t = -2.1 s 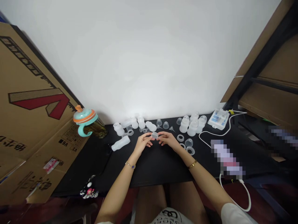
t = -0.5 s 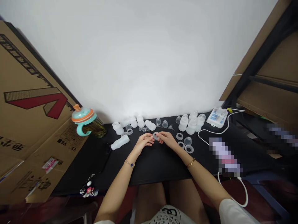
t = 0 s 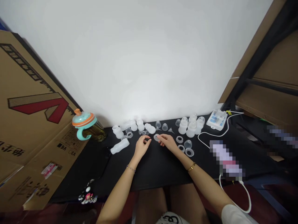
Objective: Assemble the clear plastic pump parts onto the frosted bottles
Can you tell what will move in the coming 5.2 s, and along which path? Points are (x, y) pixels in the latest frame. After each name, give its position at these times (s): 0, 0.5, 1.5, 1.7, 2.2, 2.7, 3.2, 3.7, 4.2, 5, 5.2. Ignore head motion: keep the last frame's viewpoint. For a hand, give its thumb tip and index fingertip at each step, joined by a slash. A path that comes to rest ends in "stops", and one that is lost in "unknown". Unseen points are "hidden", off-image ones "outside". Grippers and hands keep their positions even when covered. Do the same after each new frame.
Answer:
translucent plastic collar ring: (157, 138) (153, 142) (153, 142) (153, 142) (155, 140) (156, 142) (154, 141) (155, 142) (150, 137) stops
small clear silicone nipple: (144, 133) (146, 134) (152, 138) (152, 138) (154, 139) (155, 141) (154, 140) (154, 141) (159, 136) stops
left hand: (151, 139)/(150, 138) (143, 138)/(148, 132) (150, 138)/(152, 139) (150, 138)/(152, 139) (152, 139)/(154, 139) (158, 148)/(158, 137) (158, 145)/(156, 136) (158, 146)/(157, 137) (153, 141)/(151, 133) stops
right hand: (157, 136)/(157, 140) (154, 146)/(154, 143) (154, 142)/(154, 143) (155, 141)/(153, 141) (157, 138)/(154, 140) (157, 139)/(155, 142) (158, 136)/(158, 139) (157, 137)/(155, 138) (160, 134)/(158, 134) (160, 135)/(160, 134) (159, 138)/(160, 135)

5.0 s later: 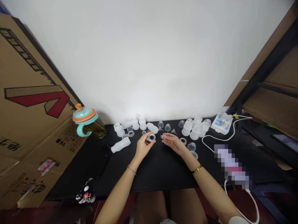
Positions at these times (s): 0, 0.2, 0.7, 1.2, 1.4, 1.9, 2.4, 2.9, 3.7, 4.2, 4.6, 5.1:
translucent plastic collar ring: (152, 138) (152, 138) (152, 138) (149, 135) (149, 136) (151, 138) (152, 138) (154, 140) (157, 142) stops
small clear silicone nipple: (163, 137) (162, 138) (161, 139) (161, 139) (161, 138) (161, 138) (163, 138) (163, 140) (163, 141) (161, 142) (158, 142) (158, 142)
left hand: (155, 141)/(152, 133) (155, 141)/(153, 134) (156, 141)/(153, 134) (146, 131)/(153, 137) (146, 132)/(153, 137) (154, 141)/(152, 133) (155, 143)/(153, 134) (156, 144)/(156, 136) (159, 147)/(159, 138) stops
right hand: (164, 136)/(163, 135) (163, 139)/(163, 136) (162, 141)/(162, 136) (162, 140)/(161, 136) (162, 139)/(161, 136) (163, 139)/(161, 136) (164, 134)/(162, 137) (163, 135)/(161, 136) (162, 135)/(163, 139) (161, 138)/(162, 140) (159, 141)/(159, 140) (159, 141)/(159, 139)

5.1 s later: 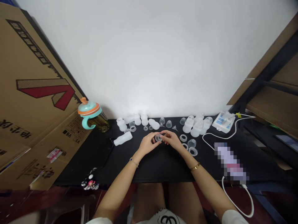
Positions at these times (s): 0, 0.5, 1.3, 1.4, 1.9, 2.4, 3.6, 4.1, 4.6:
right hand: (160, 136)/(160, 134) (160, 136)/(159, 136) (159, 137)/(159, 137) (160, 137)/(159, 137) stops

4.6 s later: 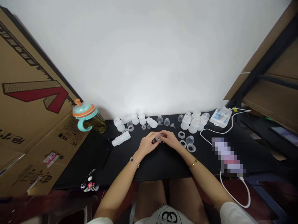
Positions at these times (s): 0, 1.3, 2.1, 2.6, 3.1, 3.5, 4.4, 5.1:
translucent plastic collar ring: (158, 138) (159, 143) (158, 140) (159, 141) (161, 136) (162, 132) (162, 130) (158, 131)
small clear silicone nipple: (159, 137) hidden (158, 139) (158, 141) (161, 136) (162, 131) (162, 130) (158, 130)
left hand: (159, 141)/(161, 133) (157, 142)/(161, 135) (158, 141)/(161, 135) (158, 143)/(161, 136) (162, 138)/(162, 130) (164, 136)/(163, 128) (161, 132)/(160, 127) (157, 131)/(158, 128)
right hand: (158, 137)/(159, 137) (161, 139)/(160, 140) (159, 137)/(159, 138) (160, 140)/(160, 141) (160, 133)/(160, 134) (162, 130)/(160, 131) (163, 129)/(161, 128) (158, 133)/(157, 128)

